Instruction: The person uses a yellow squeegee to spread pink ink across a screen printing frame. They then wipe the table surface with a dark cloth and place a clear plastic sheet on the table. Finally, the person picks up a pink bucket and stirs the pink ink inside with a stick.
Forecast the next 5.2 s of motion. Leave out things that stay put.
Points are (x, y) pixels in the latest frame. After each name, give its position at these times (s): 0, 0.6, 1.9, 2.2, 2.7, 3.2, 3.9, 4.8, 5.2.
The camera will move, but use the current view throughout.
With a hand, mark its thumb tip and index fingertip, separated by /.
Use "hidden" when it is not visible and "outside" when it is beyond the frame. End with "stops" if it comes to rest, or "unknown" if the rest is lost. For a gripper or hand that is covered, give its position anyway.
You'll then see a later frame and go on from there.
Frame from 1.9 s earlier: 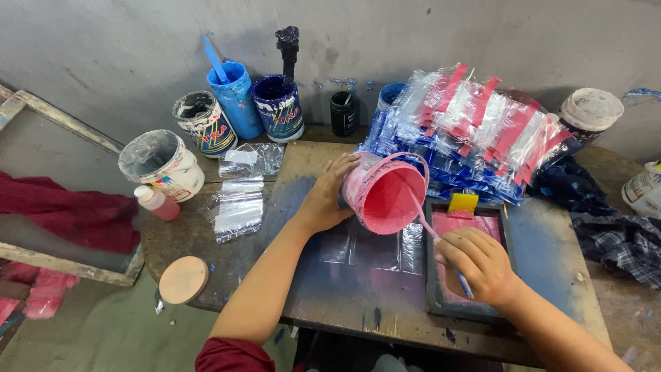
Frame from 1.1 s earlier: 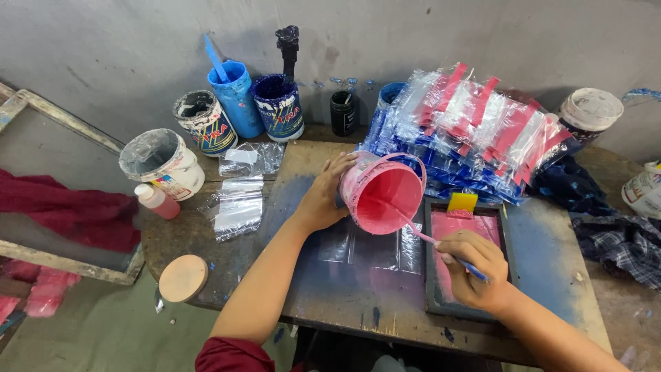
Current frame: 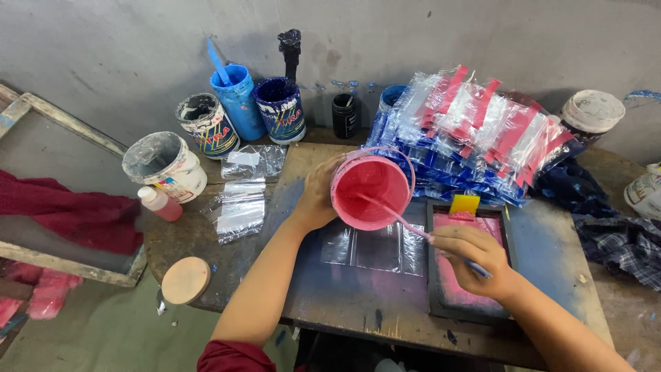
ink-coated stirring stick with blue handle: (422, 234) (432, 232) (443, 222) (450, 218) (451, 221) (451, 220) (462, 221) (457, 221) (447, 228)
right hand: (439, 248)/(427, 243) (451, 243)/(439, 240) (468, 230)/(452, 230) (466, 227)/(450, 223) (467, 231)/(450, 226) (464, 231)/(448, 226) (477, 230)/(459, 226) (473, 236)/(458, 231) (472, 240)/(456, 236)

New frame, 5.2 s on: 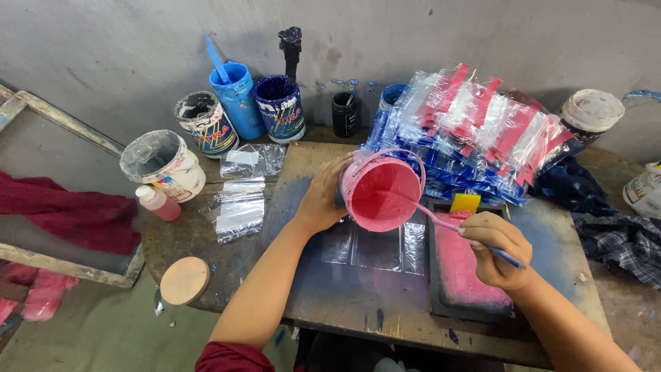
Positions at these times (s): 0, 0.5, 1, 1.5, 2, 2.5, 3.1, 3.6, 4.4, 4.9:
small pink ink bucket: (381, 191) (383, 192) (382, 192) (383, 193) (385, 194) (389, 197) (398, 196) (407, 200) (409, 198) (402, 190)
ink-coated stirring stick with blue handle: (449, 226) (446, 231) (445, 231) (452, 232) (456, 233) (471, 224) (485, 202) (502, 197) (552, 191) (573, 202)
left hand: (365, 207)/(354, 162) (364, 207)/(354, 163) (364, 207)/(355, 163) (364, 207)/(356, 163) (362, 207)/(357, 164) (365, 210)/(363, 165) (371, 204)/(378, 174) (386, 207)/(384, 181) (393, 223)/(382, 184) (387, 218)/(371, 177)
right hand: (475, 238)/(459, 233) (468, 246)/(454, 242) (467, 249)/(453, 242) (467, 250)/(456, 243) (471, 252)/(458, 244) (487, 235)/(468, 227) (511, 202)/(489, 202) (536, 190)/(513, 194) (645, 177)/(625, 186) (642, 182)/(637, 193)

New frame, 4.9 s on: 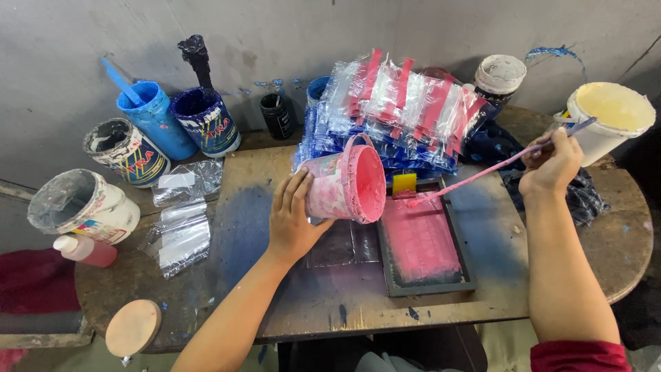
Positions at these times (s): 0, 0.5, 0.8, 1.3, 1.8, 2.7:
small pink ink bucket: (344, 185) (343, 186) (343, 186) (345, 186) (351, 190) (265, 145)
ink-coated stirring stick with blue handle: (501, 164) (505, 162) (506, 164) (508, 166) (444, 162) (313, 124)
left hand: (337, 215)/(310, 179) (336, 215)/(310, 178) (336, 217)/(310, 179) (338, 217)/(312, 180) (340, 219)/(316, 177) (283, 177)/(237, 158)
right hand: (551, 135)/(549, 146) (561, 127)/(547, 141) (564, 127)/(549, 142) (569, 135)/(559, 146) (485, 142)/(471, 153) (330, 108)/(319, 115)

